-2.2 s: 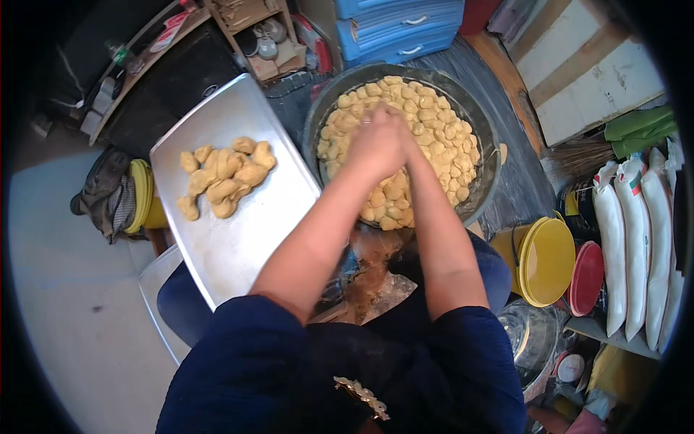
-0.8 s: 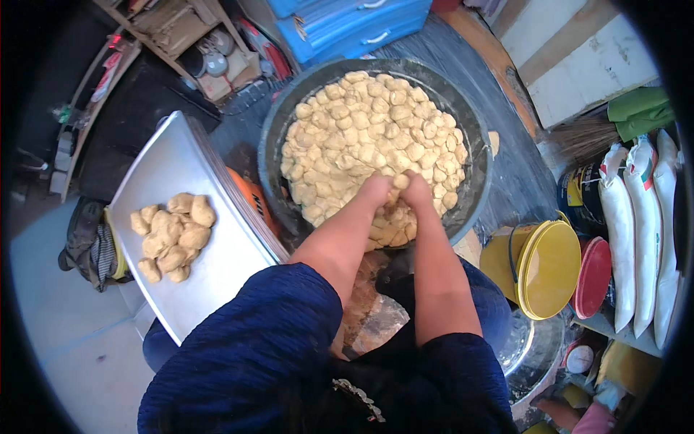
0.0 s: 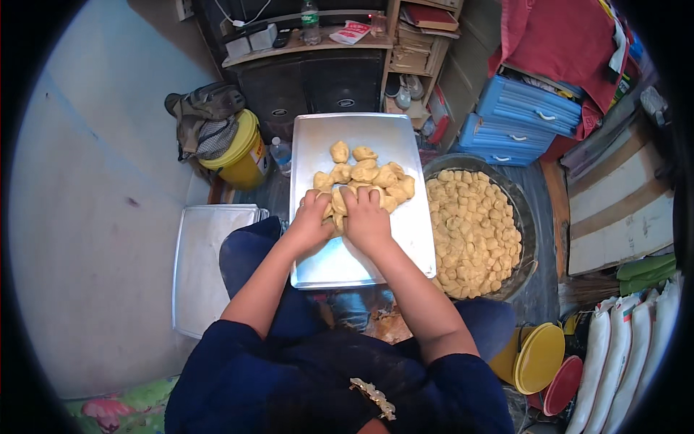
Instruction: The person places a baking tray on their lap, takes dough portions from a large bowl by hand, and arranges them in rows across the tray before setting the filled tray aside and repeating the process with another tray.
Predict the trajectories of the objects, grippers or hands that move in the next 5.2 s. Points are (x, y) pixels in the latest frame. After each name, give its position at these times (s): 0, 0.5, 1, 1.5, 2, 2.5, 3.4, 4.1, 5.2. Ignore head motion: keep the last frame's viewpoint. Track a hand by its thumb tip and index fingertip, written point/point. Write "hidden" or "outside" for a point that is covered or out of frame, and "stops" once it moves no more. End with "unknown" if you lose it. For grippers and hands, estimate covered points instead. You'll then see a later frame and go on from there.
dough ball: (339, 152) (317, 149) (316, 140) (315, 132) stops
dough ball: (364, 154) (339, 149) (339, 130) stops
dough ball: hidden hidden (365, 161) (363, 128) stops
dough ball: hidden hidden hidden (366, 177) (381, 128) (386, 128) stops
dough ball: hidden hidden hidden hidden hidden (326, 163) (312, 160) (312, 160) hidden
dough ball: hidden hidden hidden hidden hidden (357, 162) hidden (336, 158) (336, 158)
left hand: (328, 221)/(331, 195) (321, 151)/(318, 137) (325, 132)/(325, 119) (362, 138)/(362, 125) (367, 140)/(370, 129) (327, 164)/(322, 158) (357, 160)/(359, 151) (366, 163)/(369, 161) (330, 141)/(323, 125)
right hand: (350, 215)/(348, 185) (345, 154)/(340, 134) (369, 165)/(362, 151) (372, 172)/(367, 165) (383, 141)/(383, 131) (356, 159)/(355, 151) (369, 157)/(373, 153) (386, 156)/(397, 152) (380, 142)/(383, 123)

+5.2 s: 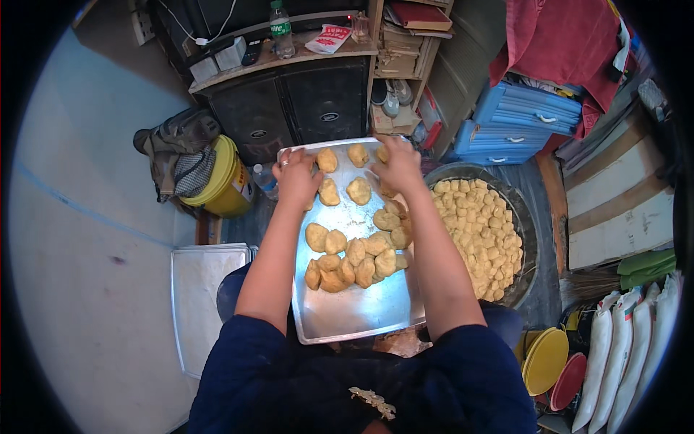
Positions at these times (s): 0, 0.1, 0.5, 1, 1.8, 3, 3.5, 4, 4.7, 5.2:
dough ball: hidden hidden hidden (320, 236) (312, 239) (302, 235) (315, 232) stops
dough ball: hidden hidden hidden (331, 272) (331, 272) (338, 234) stops
left hand: (317, 169)/(308, 151) (322, 169)/(315, 153) (337, 193)/(328, 174) (317, 198)/(305, 181) (308, 236)/(304, 223) (345, 233)/(336, 225) (319, 232)/(309, 210) (308, 208)/(300, 186) (342, 289)/(338, 262) (355, 312)/(360, 297)
right hand: (373, 166)/(376, 144) (384, 181)/(386, 163) (366, 192)/(365, 172) (388, 212)/(401, 196) (397, 217)/(404, 212) (397, 219)/(402, 201) (407, 243)/(413, 233) (405, 238)/(410, 225) (383, 277)/(390, 248) (382, 301)/(387, 262)

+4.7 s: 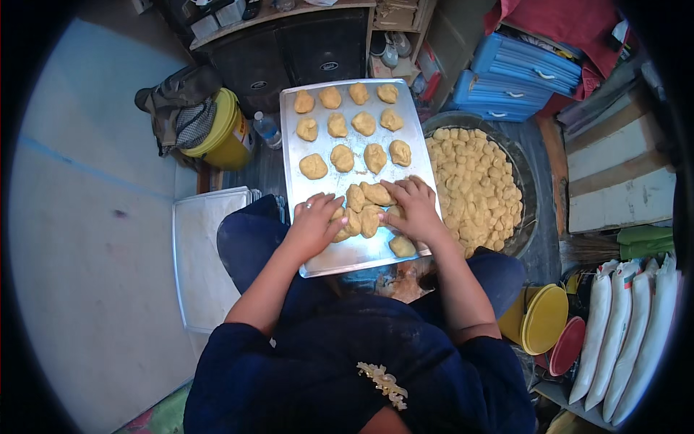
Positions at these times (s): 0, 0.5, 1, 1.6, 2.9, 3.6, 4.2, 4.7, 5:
dough ball: hidden hidden (313, 227) (313, 227) (319, 192) hidden hidden hidden (327, 199)
dough ball: hidden hidden hidden hidden (370, 201) (365, 197) (354, 203) stops
dough ball: hidden hidden (338, 228) (338, 228) (338, 228) hidden hidden hidden (316, 227)
small handful of dough pieces: hidden (385, 229) (395, 238) (509, 166) hidden hidden hidden hidden hidden
left hand: (344, 221)/(339, 195) (357, 246)/(361, 229) (369, 256)/(382, 241) (482, 191)/(503, 157) (329, 196)/(317, 193) (361, 205)/(360, 182) (349, 205)/(344, 187) (352, 209)/(344, 186) (321, 241)/(319, 214)
right hand: (384, 208)/(390, 180) (384, 235)/(388, 194) (392, 236)/(399, 214) (519, 165)/(528, 152) (402, 179)/(406, 170) (371, 210)/(367, 188) (374, 194)/(381, 181) (406, 192)/(407, 176) (388, 205)/(388, 188)

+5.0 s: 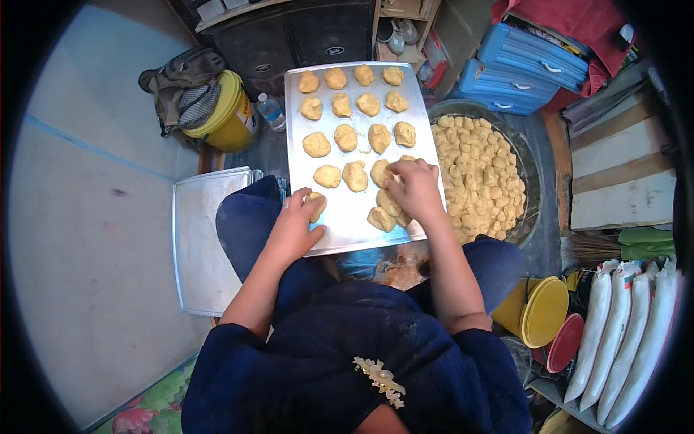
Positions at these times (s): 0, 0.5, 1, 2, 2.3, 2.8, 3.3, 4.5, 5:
dough ball: (314, 205) (321, 213) (321, 213) (321, 213) (321, 213) (321, 213) (321, 213) hidden (329, 210)
dough ball: (381, 219) (362, 218) (364, 212) (356, 217) stops
dough ball: (388, 202) (378, 211) (388, 211) stops
dough ball: (403, 216) (407, 208) (410, 201) stops
left hand: (320, 221)/(318, 194) (363, 232)/(364, 211) (365, 221)/(369, 203) (369, 143)/(367, 121) (348, 148)/(345, 129) (365, 112)/(368, 96) (323, 145)/(314, 125) (341, 226)/(344, 199) (333, 221)/(333, 205)
right hand: (388, 186)/(389, 169) (383, 225)/(383, 200) (413, 205)/(419, 198) (385, 142)/(389, 116) (399, 140)/(401, 118) (400, 123)/(405, 103) (352, 148)/(345, 123) (392, 223)/(389, 193) (364, 218)/(361, 198)

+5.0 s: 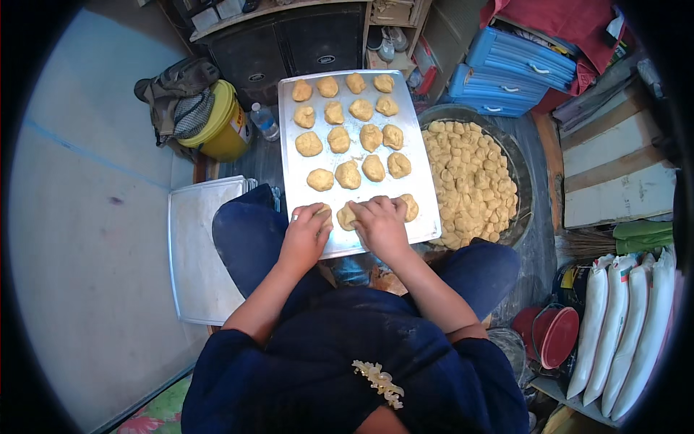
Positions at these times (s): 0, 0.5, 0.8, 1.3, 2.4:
left hand: (328, 226)/(327, 210) (320, 182)/(321, 167) (321, 189)/(321, 171) (316, 215)/(311, 191) (225, 321)/(228, 322)
right hand: (358, 222)/(355, 203) (401, 212)/(404, 188) (390, 221)/(381, 201) (385, 216)/(393, 182) (270, 299)/(255, 291)

